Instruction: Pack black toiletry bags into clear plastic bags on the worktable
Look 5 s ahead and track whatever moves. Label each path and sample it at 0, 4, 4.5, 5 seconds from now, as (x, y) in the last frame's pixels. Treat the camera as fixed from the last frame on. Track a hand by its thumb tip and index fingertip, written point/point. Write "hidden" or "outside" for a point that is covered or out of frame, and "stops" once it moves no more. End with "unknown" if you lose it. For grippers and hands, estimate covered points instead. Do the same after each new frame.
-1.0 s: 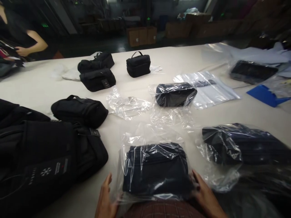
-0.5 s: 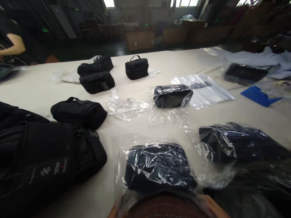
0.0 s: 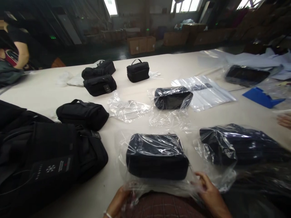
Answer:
black toiletry bag: (157, 157) hidden (229, 134) (229, 134)
clear plastic bag: (156, 162) hidden (228, 137) (228, 137)
black toiletry bag: (45, 160) (45, 180) (21, 205) (152, 192)
right hand: (190, 178)/(190, 176) (61, 156)/(73, 145) unknown

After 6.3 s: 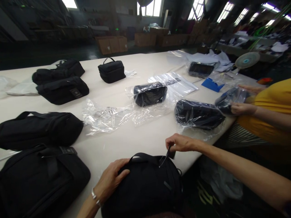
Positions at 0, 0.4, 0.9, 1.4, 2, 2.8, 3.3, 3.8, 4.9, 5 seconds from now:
black toiletry bag: (143, 187) (143, 185) (147, 166) (144, 160) (141, 155) stops
clear plastic bag: (105, 118) (105, 118) (105, 118) (105, 118) (107, 120) (111, 118) (112, 120) (110, 120) (112, 128) (109, 130)
left hand: (127, 170)/(132, 161) (110, 193)/(111, 164) (115, 179)/(108, 163) (98, 144)/(100, 139) (94, 117)/(96, 117) (109, 128)/(112, 130) (122, 145)/(120, 151) unknown
right hand: (171, 150)/(167, 151) (165, 156)/(159, 158) unknown

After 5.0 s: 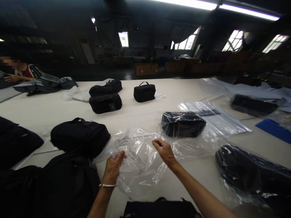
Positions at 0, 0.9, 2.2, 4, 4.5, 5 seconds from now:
clear plastic bag: (135, 159) (133, 155) (145, 154) (142, 176) (146, 185) (141, 187)
right hand: (152, 144)/(152, 144) (167, 150)/(170, 152) (159, 176)/(164, 145) (184, 201)/(181, 209) (202, 216)/outside (196, 216)/(184, 201)

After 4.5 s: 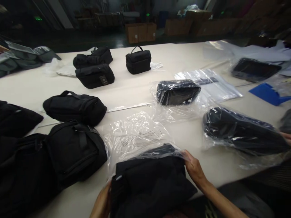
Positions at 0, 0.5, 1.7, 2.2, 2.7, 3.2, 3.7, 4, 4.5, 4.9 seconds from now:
black toiletry bag: (152, 183) (152, 183) (148, 178) (151, 176) (153, 173) (151, 175) (146, 166) (143, 175) (141, 187) (146, 188)
clear plastic bag: (140, 140) (136, 141) (145, 158) (149, 159) (152, 161) (150, 160) (150, 147) (144, 151) (144, 170) (151, 177)
left hand: (111, 177)/(117, 179) (107, 179)/(109, 172) (115, 182)/(116, 178) unknown
right hand: (182, 154)/(178, 158) (176, 154)/(169, 146) (177, 167)/(174, 164) unknown

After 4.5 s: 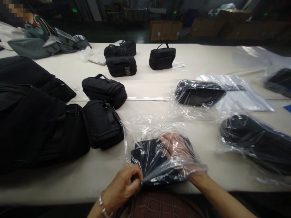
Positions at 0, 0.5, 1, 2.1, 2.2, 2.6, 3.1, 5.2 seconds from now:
black toiletry bag: (161, 159) (163, 163) (172, 175) (164, 167) (164, 167) (165, 170) (166, 165) (154, 133)
clear plastic bag: (161, 150) (165, 159) (171, 162) (163, 154) (163, 154) (163, 156) (161, 151) (141, 125)
left hand: (137, 180)/(140, 184) (131, 160)/(130, 165) (133, 148)/(142, 157) (144, 154)/(145, 149) (144, 154)/(145, 148) (131, 154)/(134, 149) (142, 160)/(140, 149) (161, 141)/(164, 141)
right hand: (163, 150)/(160, 143) (167, 152)/(169, 139) (177, 178)/(171, 166) (176, 164)/(179, 150) (176, 164)/(179, 150) (202, 183)/(206, 165) (195, 164)/(193, 153) (174, 120)/(172, 120)

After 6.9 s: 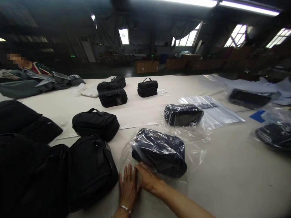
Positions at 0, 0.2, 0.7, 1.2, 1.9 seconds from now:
clear plastic bag: (155, 159) (157, 162) (160, 154) (160, 156) (160, 158)
left hand: (132, 181)/(134, 168) (137, 186)/(136, 171) (139, 146)/(144, 138) (152, 171)/(155, 172) (149, 169)/(149, 164)

